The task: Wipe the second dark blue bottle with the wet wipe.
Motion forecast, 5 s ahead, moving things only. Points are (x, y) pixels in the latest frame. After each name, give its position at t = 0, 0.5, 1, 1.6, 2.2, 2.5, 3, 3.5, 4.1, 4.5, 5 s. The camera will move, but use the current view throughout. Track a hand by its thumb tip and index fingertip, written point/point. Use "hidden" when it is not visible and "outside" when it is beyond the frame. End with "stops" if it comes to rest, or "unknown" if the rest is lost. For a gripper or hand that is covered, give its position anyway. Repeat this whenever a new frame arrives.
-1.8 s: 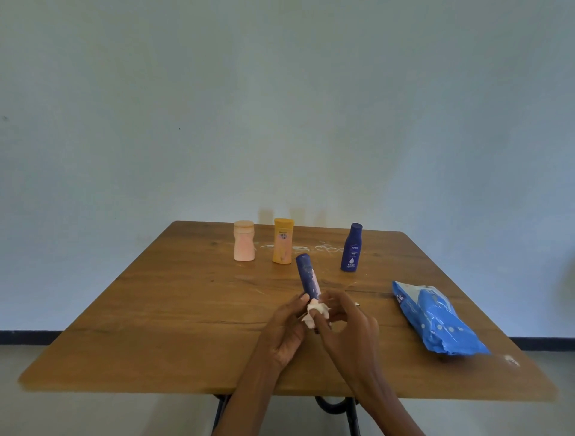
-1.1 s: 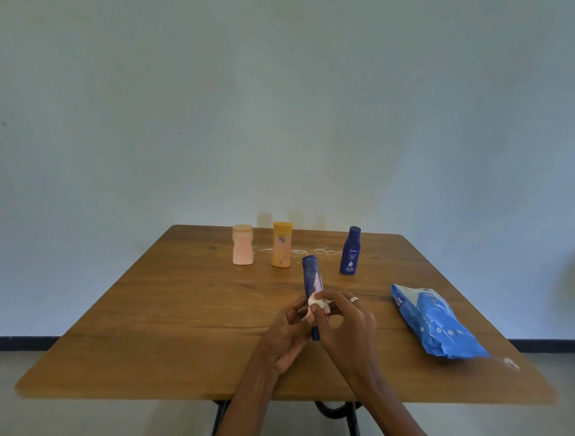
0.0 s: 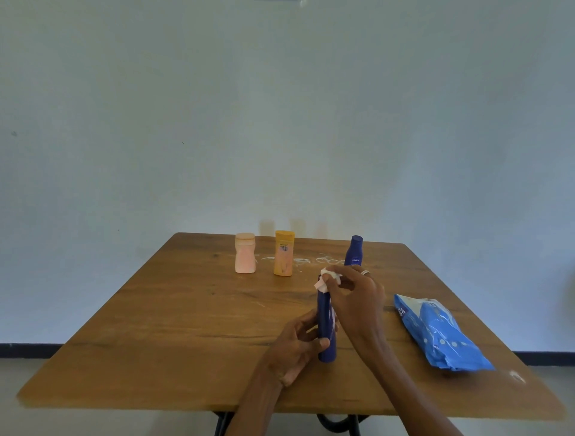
dark blue bottle: (326, 319) (326, 318) (327, 318) (322, 313) (318, 309) (319, 309) (317, 308) (315, 306) (318, 313) (320, 312) (312, 307)
crumpled white wet wipe: (326, 280) (327, 288) (326, 296) (317, 326) (318, 343) (326, 310) (321, 318) (318, 328) (314, 280) (323, 267) (317, 303)
left hand: (334, 344)/(332, 312) (329, 335)/(332, 313) (325, 330)/(328, 314) (315, 333)/(324, 317) (310, 321)/(319, 313) (319, 329)/(324, 313) (315, 325)/(324, 313) (303, 317)/(315, 310) (320, 327)/(324, 309) (315, 320)/(323, 310) (312, 321)/(317, 305)
right hand: (326, 278)/(327, 268) (330, 288)/(333, 278) (326, 296)/(327, 284) (319, 333)/(313, 316) (318, 349)/(320, 332) (330, 319)/(327, 301) (325, 325)/(323, 308) (320, 338)/(321, 322) (321, 281)/(317, 269) (328, 262)/(325, 258) (319, 302)/(316, 294)

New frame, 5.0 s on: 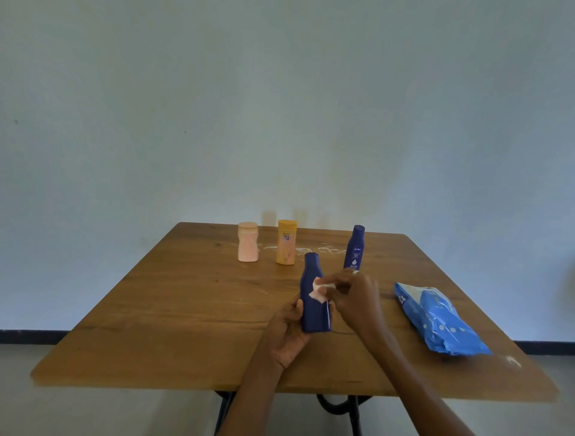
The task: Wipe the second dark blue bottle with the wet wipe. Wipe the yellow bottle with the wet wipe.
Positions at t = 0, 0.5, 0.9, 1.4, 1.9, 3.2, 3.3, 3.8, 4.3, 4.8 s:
dark blue bottle: (314, 293) (316, 294) (311, 292) (312, 291) (303, 287) (331, 247) stops
crumpled white wet wipe: (320, 289) (323, 289) (308, 334) (308, 288) (312, 299) (353, 276) (352, 275) (345, 278) (343, 285) (337, 287)
left hand: (315, 306)/(319, 292) (315, 303)/(317, 293) (305, 304)/(314, 295) (317, 304)/(316, 288) (309, 301)/(310, 283) (330, 257)/(319, 243) (328, 255)/(318, 242) (327, 265)/(317, 249) (304, 267)/(297, 264) (300, 254)/(273, 249)
right hand: (321, 289)/(318, 281) (323, 290)/(322, 280) (309, 335)/(308, 326) (313, 287)/(310, 277) (317, 300)/(315, 289) (356, 275)/(355, 267) (355, 273)/(354, 266) (347, 276)/(347, 268) (346, 284)/(345, 276) (340, 288)/(339, 277)

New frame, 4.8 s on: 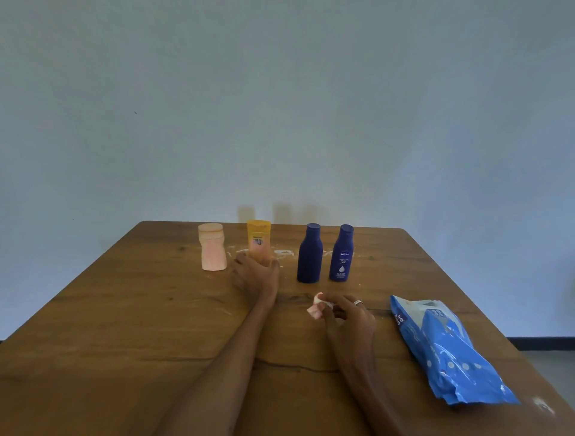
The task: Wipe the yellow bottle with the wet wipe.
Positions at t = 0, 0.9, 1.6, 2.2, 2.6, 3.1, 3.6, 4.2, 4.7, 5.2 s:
yellow bottle: (259, 246) (272, 303) (274, 327) (293, 327) (300, 339) (290, 336) (292, 339) (292, 334) (294, 342) (294, 341)
crumpled white wet wipe: (318, 307) (295, 321) (276, 342) (284, 332) (298, 299) (284, 302) (288, 295) (310, 310) (315, 300) (308, 308)
left hand: (277, 260)/(244, 255) (277, 327)/(280, 312) (280, 364)/(297, 336) (294, 345)/(305, 339) (305, 361)/(315, 350) (292, 366)/(301, 350) (294, 364)/(306, 349) (290, 355)/(306, 336) (292, 361)/(312, 344) (291, 366)/(312, 347)
right hand: (321, 308)/(320, 294) (302, 326)/(304, 309) (280, 345)/(277, 325) (293, 350)/(282, 328) (302, 310)/(297, 289) (282, 315)/(282, 295) (294, 293)/(291, 281) (312, 308)/(313, 297) (316, 298)/(314, 283) (312, 306)/(307, 292)

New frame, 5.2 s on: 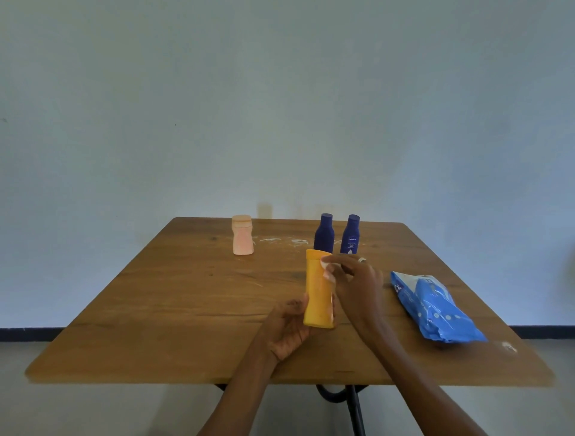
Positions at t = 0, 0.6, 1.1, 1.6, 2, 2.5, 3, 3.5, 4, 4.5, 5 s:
yellow bottle: (319, 289) (314, 287) (311, 283) (308, 283) (312, 284) (302, 279) (305, 282) (299, 283) (311, 288) (323, 295) (327, 299)
crumpled white wet wipe: (327, 270) (317, 269) (323, 297) (320, 280) (327, 270) (323, 313) (319, 313) (316, 315) (329, 303) (329, 259) (329, 267)
left hand: (318, 304)/(330, 297) (312, 300)/(323, 292) (308, 294)/(316, 290) (305, 292)/(312, 285) (306, 294)/(317, 287) (303, 289)/(309, 283) (308, 296)/(313, 292) (302, 292)/(310, 292) (317, 301)/(326, 295) (324, 307)/(329, 301) (326, 310)/(331, 306)
right hand: (330, 269)/(326, 259) (322, 276)/(317, 263) (328, 307)/(320, 296) (321, 280)/(319, 271) (328, 271)/(328, 255) (323, 316)/(321, 302) (316, 310)/(319, 300) (316, 316)/(321, 303) (328, 303)/(329, 294) (331, 255)/(327, 243) (332, 267)/(322, 256)

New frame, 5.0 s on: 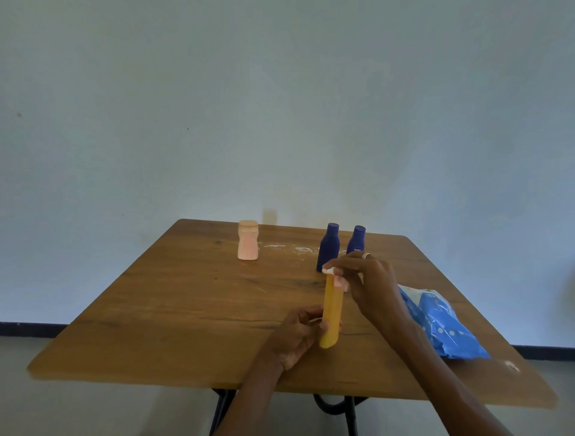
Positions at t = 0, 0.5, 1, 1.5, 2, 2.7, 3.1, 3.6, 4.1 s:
yellow bottle: (332, 308) (331, 306) (331, 307) (330, 308) (315, 299) (311, 296) (318, 288) (323, 294) (326, 302)
crumpled white wet wipe: (337, 277) (329, 307) (334, 314) (335, 328) (330, 339) (313, 329) (320, 308) (319, 302) (324, 273)
left hand: (332, 320)/(336, 316) (336, 320)/(339, 314) (334, 318)/(331, 309) (316, 312)/(324, 309) (308, 310)/(317, 301) (308, 304)/(318, 296) (316, 309)/(320, 297) (328, 325)/(329, 300) (335, 331)/(338, 315)
right hand: (340, 277)/(330, 265) (328, 326)/(324, 309) (335, 326)/(332, 311) (338, 329)/(335, 319) (331, 336)/(329, 324) (307, 343)/(308, 325) (315, 315)/(318, 300) (315, 304)/(316, 291) (327, 270)/(329, 260)

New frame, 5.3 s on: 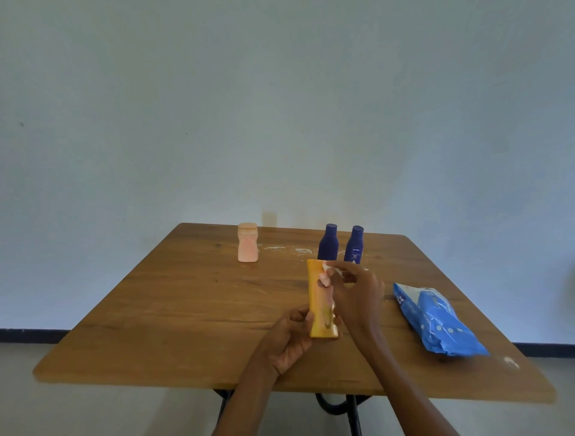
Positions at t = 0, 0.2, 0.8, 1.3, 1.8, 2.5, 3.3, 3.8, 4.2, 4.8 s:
crumpled white wet wipe: (325, 275) (322, 287) (311, 311) (318, 295) (318, 284) (307, 329) (321, 313) (325, 279) (322, 300) (326, 267)
left hand: (320, 319)/(330, 309) (324, 320)/(330, 310) (324, 325)/(328, 311) (320, 317)/(328, 307) (319, 317)/(328, 311) (304, 305)/(316, 303) (307, 307)/(316, 301) (312, 307)/(326, 302) (308, 304)/(321, 298) (312, 307)/(324, 301)
right hand: (331, 271)/(331, 261) (323, 287)/(324, 277) (316, 326)/(309, 304) (322, 317)/(317, 296) (320, 298)/(316, 283) (309, 347)/(310, 327) (322, 318)/(319, 309) (327, 281)/(324, 273) (323, 306)/(320, 295) (327, 270)/(326, 260)

